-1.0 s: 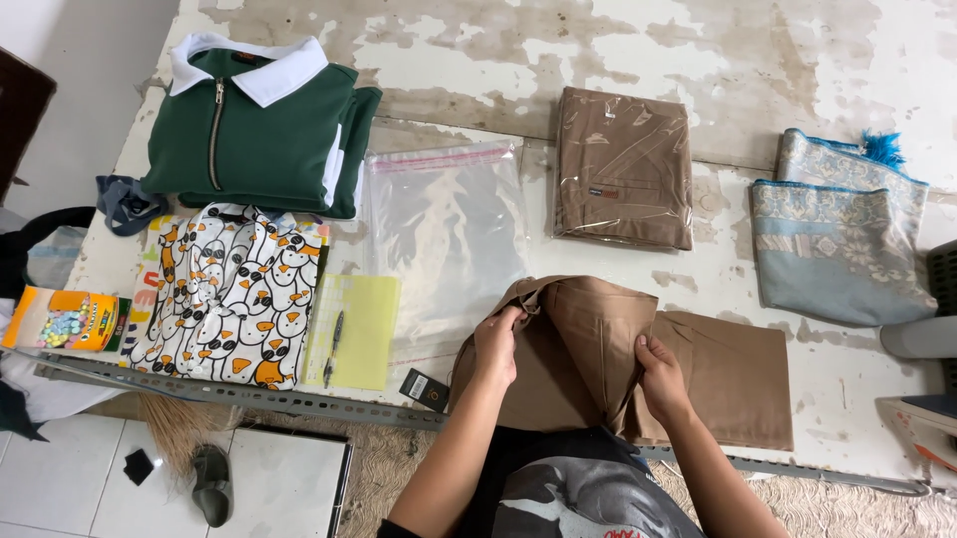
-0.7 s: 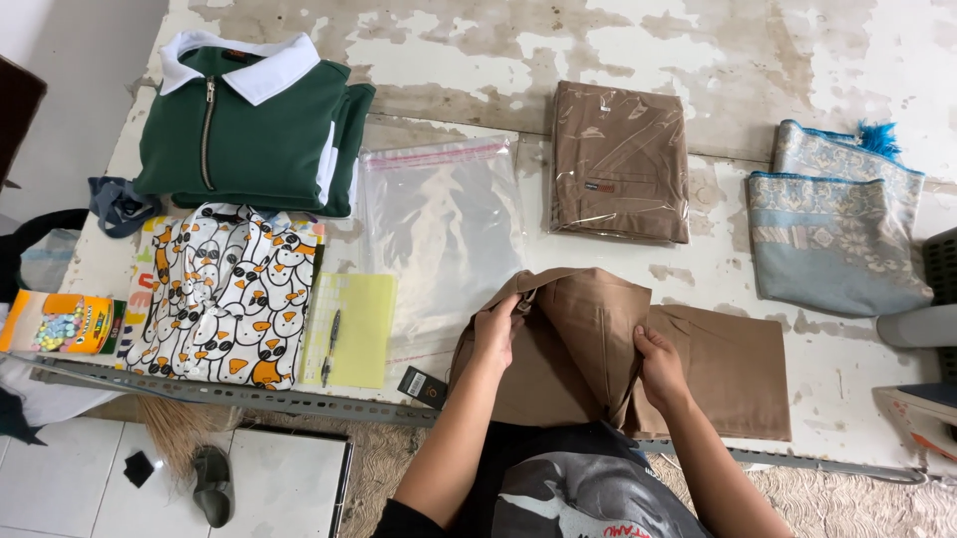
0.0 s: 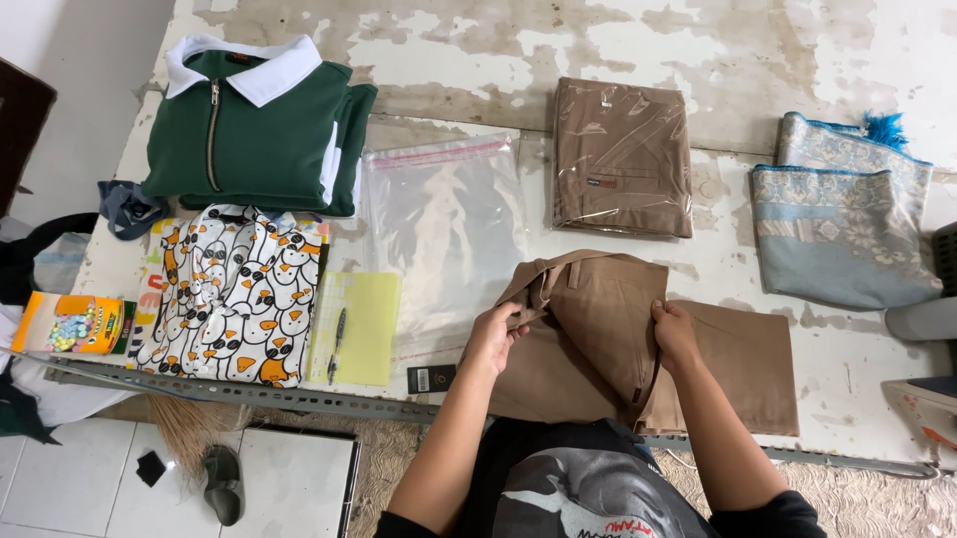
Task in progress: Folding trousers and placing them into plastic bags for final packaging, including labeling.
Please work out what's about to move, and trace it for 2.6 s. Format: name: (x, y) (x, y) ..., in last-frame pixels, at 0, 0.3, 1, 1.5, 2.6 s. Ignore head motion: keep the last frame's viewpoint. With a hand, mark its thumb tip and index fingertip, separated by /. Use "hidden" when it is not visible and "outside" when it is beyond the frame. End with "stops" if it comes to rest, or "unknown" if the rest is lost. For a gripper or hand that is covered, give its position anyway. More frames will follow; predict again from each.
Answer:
brown trousers with black tag: (621, 347) (621, 347) (609, 346) (608, 351) (669, 359)
left hand: (527, 301)/(520, 305) (527, 303)/(521, 309) (439, 344)/(448, 327) (408, 420)/(409, 411) (483, 301)/(477, 282)
right hand: (654, 301)/(647, 309) (653, 299)/(652, 303) (552, 415)/(536, 388) (580, 382)/(575, 358) (917, 420)/(897, 378)

